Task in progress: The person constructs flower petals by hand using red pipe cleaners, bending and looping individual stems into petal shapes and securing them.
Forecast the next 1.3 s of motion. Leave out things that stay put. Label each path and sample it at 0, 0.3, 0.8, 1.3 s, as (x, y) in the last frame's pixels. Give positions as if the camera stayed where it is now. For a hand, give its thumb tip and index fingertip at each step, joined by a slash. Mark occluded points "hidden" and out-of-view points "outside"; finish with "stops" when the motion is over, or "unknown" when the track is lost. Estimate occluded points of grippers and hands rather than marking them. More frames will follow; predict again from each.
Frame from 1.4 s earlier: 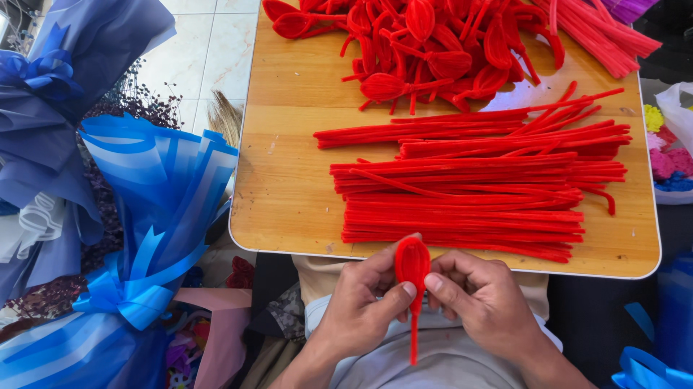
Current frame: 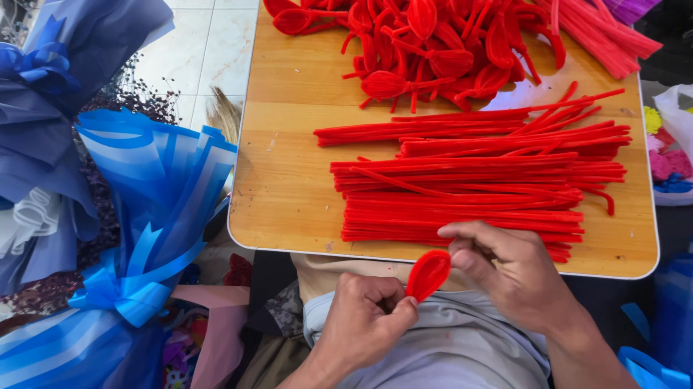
red pipe cleaner petal with stem: (428, 277) (422, 303) (432, 312) (426, 290)
left hand: (407, 305)/(390, 323) (434, 280)/(443, 293) (441, 294)/(443, 320) (435, 291)/(444, 302)
right hand: (455, 258)/(441, 233) (432, 279)/(425, 270) (448, 301)/(425, 282) (431, 285)/(420, 263)

